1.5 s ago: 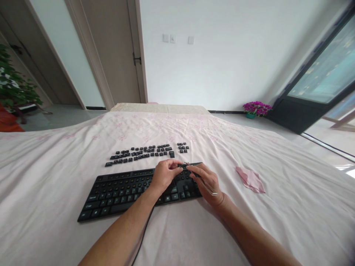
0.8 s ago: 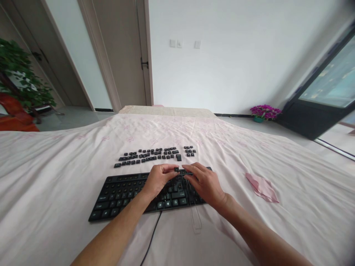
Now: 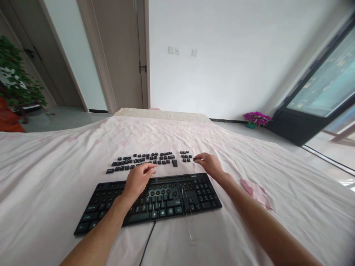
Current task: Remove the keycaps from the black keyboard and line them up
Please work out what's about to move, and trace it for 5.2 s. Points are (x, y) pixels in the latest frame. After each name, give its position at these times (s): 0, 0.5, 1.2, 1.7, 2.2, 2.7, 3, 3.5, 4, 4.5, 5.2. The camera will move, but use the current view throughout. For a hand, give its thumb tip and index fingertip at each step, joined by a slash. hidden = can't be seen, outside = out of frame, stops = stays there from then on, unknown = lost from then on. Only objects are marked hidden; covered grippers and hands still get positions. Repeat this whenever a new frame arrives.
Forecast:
wire keycap puller: (187, 208) (187, 208) (187, 208) (187, 208) (187, 208) (191, 209) (187, 192) (165, 185) (109, 190) (106, 195) (89, 205)
left hand: (156, 169)/(158, 167) (157, 173)/(159, 172) (149, 172)/(154, 165) (125, 174)/(126, 162) (88, 183)/(92, 169) (86, 182)/(83, 184) (90, 186)/(96, 180) (90, 191)/(101, 184) (85, 194)/(95, 188) (68, 207)/(81, 200) (81, 216)/(87, 211)
right hand: (196, 160)/(195, 159) (194, 161)/(192, 159) (201, 159)/(197, 158) (204, 199)/(189, 195) (202, 217)/(179, 202) (190, 209)/(184, 202) (182, 195)/(177, 192) (152, 188)/(154, 191) (88, 196)/(96, 192) (87, 208)/(92, 202) (73, 215)/(73, 217)

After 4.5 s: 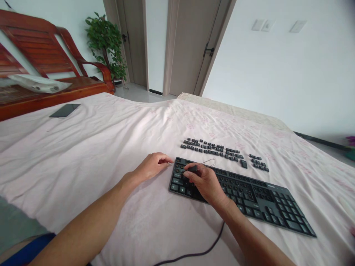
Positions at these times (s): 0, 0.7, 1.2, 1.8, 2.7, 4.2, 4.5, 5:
wire keycap puller: (194, 168) (184, 170) (188, 172) (190, 169) (208, 174) (200, 173) (195, 174) (189, 174)
wide black keycap: (177, 176) (178, 172) (178, 169) (178, 172) (183, 150) stops
left hand: (169, 164)/(174, 163) (180, 176)/(179, 173) (183, 177)/(181, 175) (181, 175)/(180, 171) (184, 151)/(183, 148) (180, 158)/(181, 158) (180, 158)/(181, 158) (182, 160)/(184, 160)
right hand: (185, 172)/(184, 169) (178, 173)/(178, 174) (182, 175)/(181, 174) (185, 170)/(183, 172) (203, 173)/(200, 173) (197, 172)/(189, 173) (192, 174)/(183, 177) (186, 175)/(179, 178)

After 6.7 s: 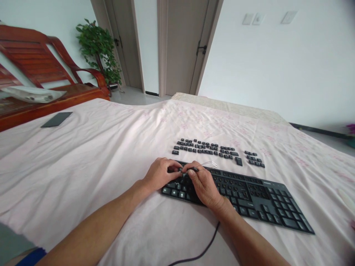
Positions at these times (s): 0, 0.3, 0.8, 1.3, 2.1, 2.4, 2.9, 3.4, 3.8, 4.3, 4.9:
wire keycap puller: (194, 169) (197, 169) (202, 168) (201, 168) (223, 176) (223, 176) (223, 177) (224, 178) (219, 175) (198, 176) (185, 177)
small black keycap: (181, 170) (181, 167) (169, 157) (162, 156) (161, 156) (165, 153) (182, 152) stops
left hand: (181, 174)/(182, 170) (181, 171)/(181, 168) (171, 160)/(172, 156) (163, 158)/(164, 156) (163, 158)/(163, 156) (169, 155)/(170, 153) (183, 155)/(185, 153) (183, 156)/(185, 153) (185, 157)/(186, 153) (178, 172)/(181, 172) (179, 177)/(180, 178)
right hand: (190, 169)/(183, 171) (192, 167)/(185, 170) (198, 166)/(190, 168) (197, 167)/(190, 168) (217, 175)/(210, 173) (217, 175)/(210, 174) (216, 176)/(210, 174) (218, 176)/(210, 176) (215, 174)/(208, 173) (193, 175)/(187, 177) (179, 179)/(177, 181)

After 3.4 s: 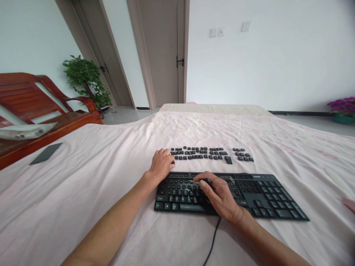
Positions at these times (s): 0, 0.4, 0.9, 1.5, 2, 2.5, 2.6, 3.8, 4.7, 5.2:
wire keycap puller: (207, 181) (205, 179) (184, 184) (172, 188) (178, 185) (182, 186) (182, 186) (189, 181) (193, 176) (206, 173)
small black keycap: hidden hidden hidden hidden hidden (174, 192) (174, 191) (167, 180) (166, 172) (178, 161)
left hand: (173, 165)/(174, 163) (173, 166)/(174, 163) (167, 183)/(170, 183) (169, 188)/(171, 190) (172, 194)/(174, 189) (176, 196)/(176, 189) (177, 196)/(177, 189) (167, 185)/(170, 179) (166, 174)/(168, 171) (180, 165)/(181, 162)
right hand: (201, 181)/(195, 182) (200, 179)/(195, 179) (179, 184)/(175, 187) (166, 191)/(166, 193) (172, 185)/(170, 189) (179, 185)/(176, 189) (179, 185)/(176, 189) (185, 180)/(180, 182) (188, 175)/(183, 178) (203, 172)/(197, 173)

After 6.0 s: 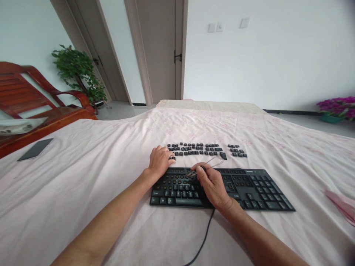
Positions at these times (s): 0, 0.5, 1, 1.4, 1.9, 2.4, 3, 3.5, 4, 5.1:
wire keycap puller: (202, 168) (188, 176) (177, 183) (175, 183) (181, 179) (183, 179) (188, 177) (194, 170) (196, 169) (209, 168)
small black keycap: hidden hidden hidden hidden hidden (175, 184) (176, 180) (177, 175) (176, 174) hidden
left hand: (175, 161)/(175, 156) (171, 177)/(173, 176) (173, 187)/(175, 185) (175, 187)/(174, 188) (177, 188)/(178, 185) (175, 187)/(177, 182) (175, 181)/(177, 178) (176, 176)/(179, 176) (175, 174)/(178, 174) (175, 179)/(178, 177)
right hand: (198, 167)/(192, 169) (183, 175)/(179, 179) (173, 184)/(171, 187) (170, 185)/(169, 186) (177, 181)/(175, 184) (179, 178)/(175, 181) (183, 176)/(178, 178) (191, 169)/(185, 171) (194, 167)/(187, 169) (206, 166)/(200, 168)

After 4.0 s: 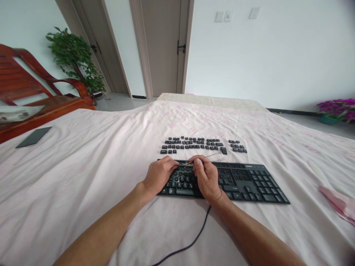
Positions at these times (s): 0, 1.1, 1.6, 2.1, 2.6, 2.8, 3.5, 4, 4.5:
wire keycap puller: (198, 161) (211, 161) (209, 163) stops
left hand: (176, 166)/(179, 166) (177, 171)/(180, 169) (175, 172)/(180, 169) (176, 171)/(178, 169) (174, 172)/(179, 165) (176, 172)/(176, 169) (176, 169)/(176, 169) (177, 173)/(177, 171) (177, 174)/(177, 173)
right hand: (197, 159)/(189, 162) (208, 159)/(202, 161) stops

